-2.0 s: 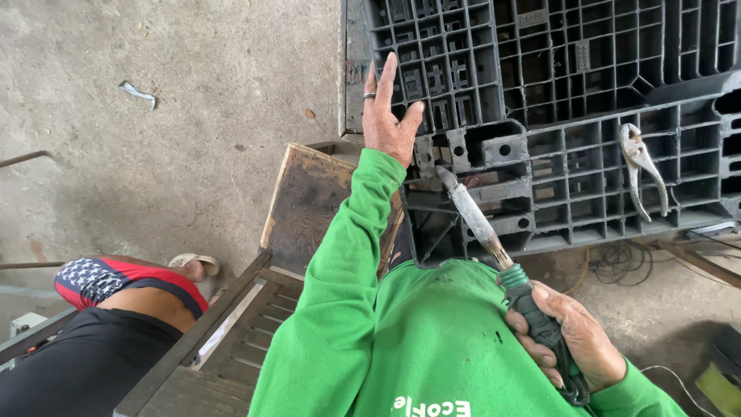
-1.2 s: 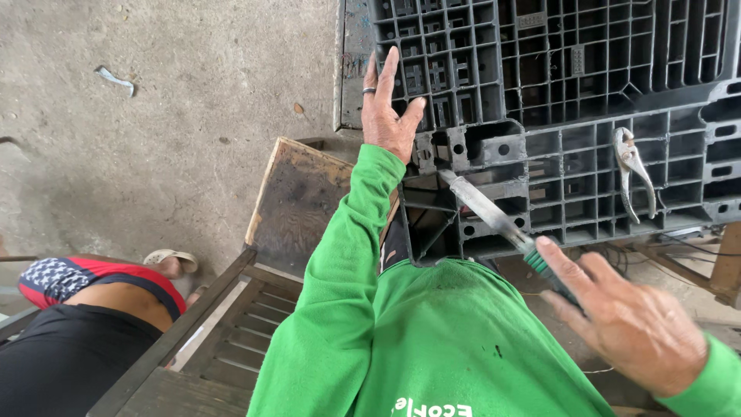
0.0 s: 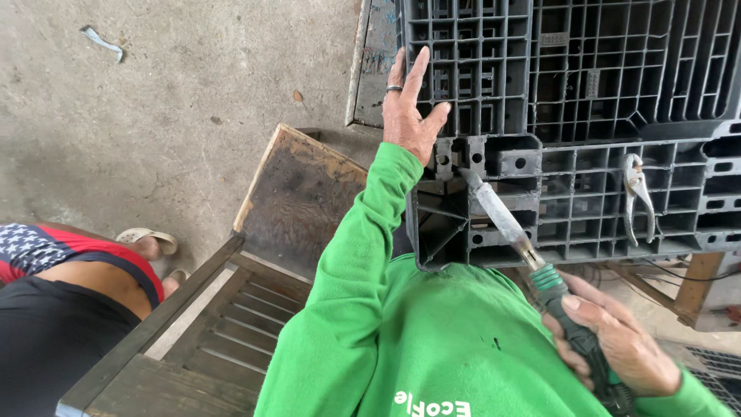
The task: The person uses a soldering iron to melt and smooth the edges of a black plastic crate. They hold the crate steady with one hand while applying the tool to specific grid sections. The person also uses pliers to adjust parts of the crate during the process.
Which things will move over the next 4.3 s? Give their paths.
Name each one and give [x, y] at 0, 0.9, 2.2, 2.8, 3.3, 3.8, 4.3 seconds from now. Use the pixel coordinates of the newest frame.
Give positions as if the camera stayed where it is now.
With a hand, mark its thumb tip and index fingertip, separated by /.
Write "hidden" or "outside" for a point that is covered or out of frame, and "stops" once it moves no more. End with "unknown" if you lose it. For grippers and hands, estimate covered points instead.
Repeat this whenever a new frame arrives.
green-handled soldering iron: [541, 271] [503, 285] [513, 283] [510, 286] [506, 284] [504, 286] [526, 284]
left hand: [445, 110]/[425, 49] [483, 64]/[473, 11] [463, 58]/[459, 16] [465, 57]/[460, 16] [462, 58]/[457, 16] [469, 64]/[469, 24] [466, 104]/[469, 68]
right hand: [570, 298]/[550, 270] [519, 305]/[503, 282] [536, 307]/[509, 284] [532, 307]/[502, 279] [529, 312]/[499, 287] [524, 313]/[503, 284] [534, 337]/[546, 276]

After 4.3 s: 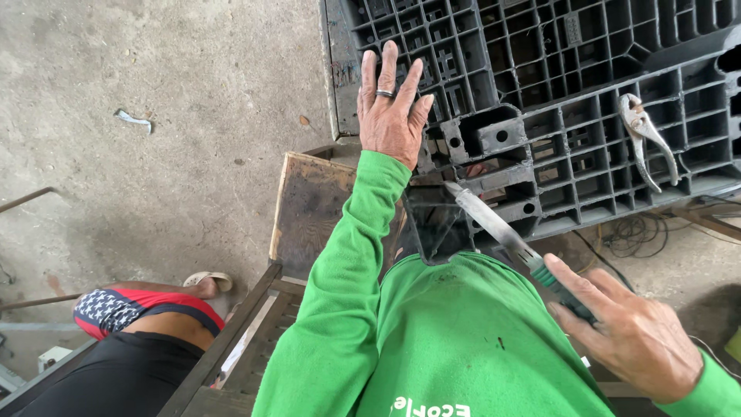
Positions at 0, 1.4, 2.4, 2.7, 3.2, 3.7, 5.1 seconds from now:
green-handled soldering iron: [536, 263] [556, 253] [539, 245] [551, 281] [645, 284] outside outside
left hand: [430, 97]/[421, 62] [428, 105]/[410, 70] [428, 92]/[413, 57] [416, 88]/[408, 50] [390, 182]/[349, 156] [669, 195]/[675, 163] [725, 139]/outside
right hand: [556, 316]/[555, 250] [613, 311]/[572, 253] [577, 309]/[559, 247] [547, 328]/[557, 264] [642, 338]/[621, 287] outside outside

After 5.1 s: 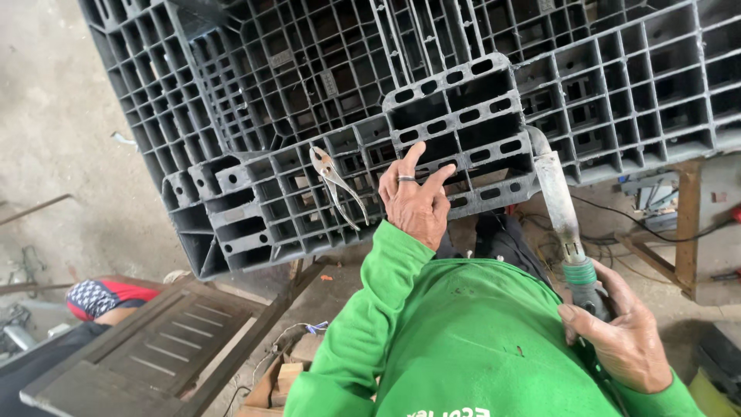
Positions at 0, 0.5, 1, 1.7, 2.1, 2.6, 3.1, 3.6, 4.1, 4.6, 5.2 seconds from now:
green-handled soldering iron: [577, 257] [584, 248] [572, 258] [563, 272] [546, 271] [540, 270] [528, 277] [519, 278] [524, 267] [541, 210] [566, 188]
left hand: [442, 193]/[450, 168] [480, 225]/[445, 185] [429, 205]/[421, 181] [432, 199]/[418, 179] [435, 197]/[417, 177] [432, 195]/[419, 177] [423, 194]/[421, 176] [429, 190]/[427, 170] [428, 192]/[426, 172] [427, 178]/[422, 157] [429, 171]/[422, 150]
right hand: [565, 312]/[577, 262] [582, 304]/[589, 260] [584, 305]/[582, 255] [580, 307]/[578, 261] [564, 305]/[563, 262] [557, 305]/[556, 255] [539, 311]/[543, 263] [528, 310]/[535, 268] [536, 301]/[539, 252] [568, 238]/[547, 192] [592, 213]/[571, 173]

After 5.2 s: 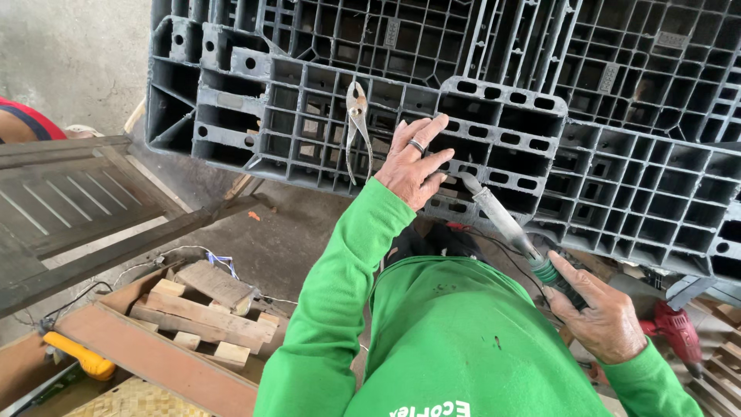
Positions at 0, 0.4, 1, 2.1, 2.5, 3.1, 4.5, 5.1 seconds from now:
green-handled soldering iron: [540, 264] [537, 265] [540, 259] [495, 285] [467, 292] [484, 294] [471, 284] [454, 290]
left hand: [441, 179]/[449, 156] [444, 180]/[452, 157] [447, 180]/[457, 157] [441, 177]/[452, 153] [441, 177]/[452, 154] [441, 177]/[450, 155] [440, 176]/[447, 153] [427, 170]/[449, 141]
right hand: [546, 296]/[553, 254] [547, 299]/[553, 255] [546, 292]/[553, 247] [493, 316]/[512, 279] [456, 324]/[484, 290] [481, 335]/[502, 298] [477, 317]/[449, 298] [464, 317]/[438, 298]

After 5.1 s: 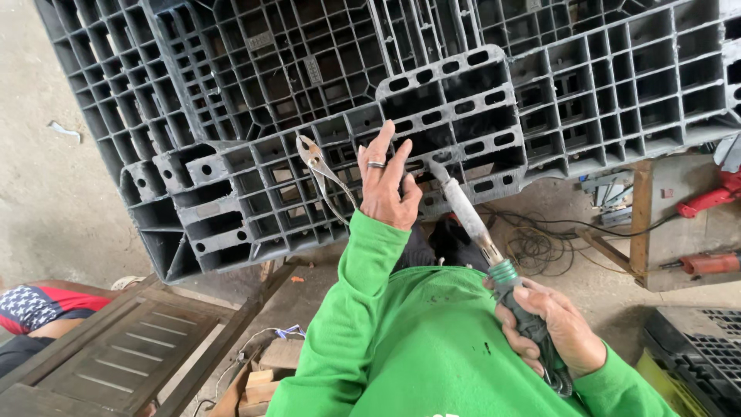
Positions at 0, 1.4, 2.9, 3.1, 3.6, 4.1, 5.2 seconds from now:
green-handled soldering iron: [499, 266] [440, 295] [446, 296] [460, 280] [485, 242] [488, 238] [522, 217]
left hand: [406, 178]/[407, 144] [410, 132]/[434, 114] [412, 132]/[433, 116] [411, 132]/[434, 115] [417, 128]/[441, 113] [415, 125]/[437, 112] [413, 129]/[433, 115]
right hand: [523, 288]/[490, 280] [435, 332]/[455, 290] [427, 366]/[463, 306] [467, 364]/[469, 286] [517, 292]/[487, 247] [509, 287]/[496, 234] [529, 256]/[523, 212]

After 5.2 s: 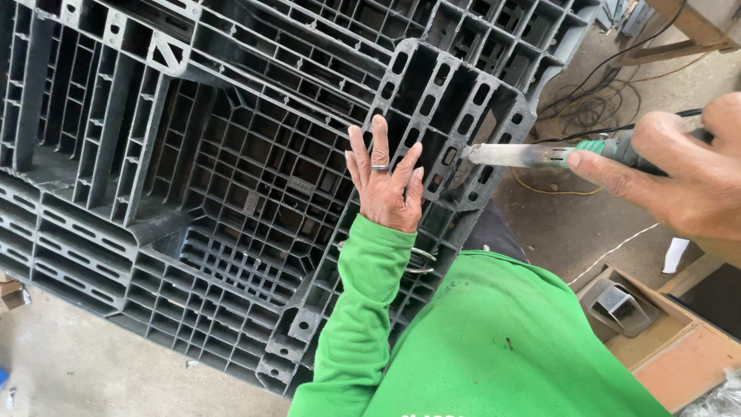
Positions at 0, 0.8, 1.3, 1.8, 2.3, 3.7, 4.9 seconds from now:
green-handled soldering iron: [577, 154] [558, 168] [575, 148] [552, 241] [534, 247] [559, 216] outside
metal pliers: [411, 258] [411, 258] [411, 258] [411, 258] [411, 258] [411, 258] [357, 249]
left hand: [420, 172]/[422, 149] [417, 168]/[420, 144] [414, 167]/[417, 143] [400, 164]/[400, 136] [401, 161]/[399, 133] [399, 166]/[398, 137] [366, 243]/[356, 254]
right hand: [620, 173]/[575, 154] [619, 185]/[561, 161] [634, 166]/[579, 146] [576, 295]/[566, 230] [556, 285]/[546, 240] [577, 254]/[580, 200] outside

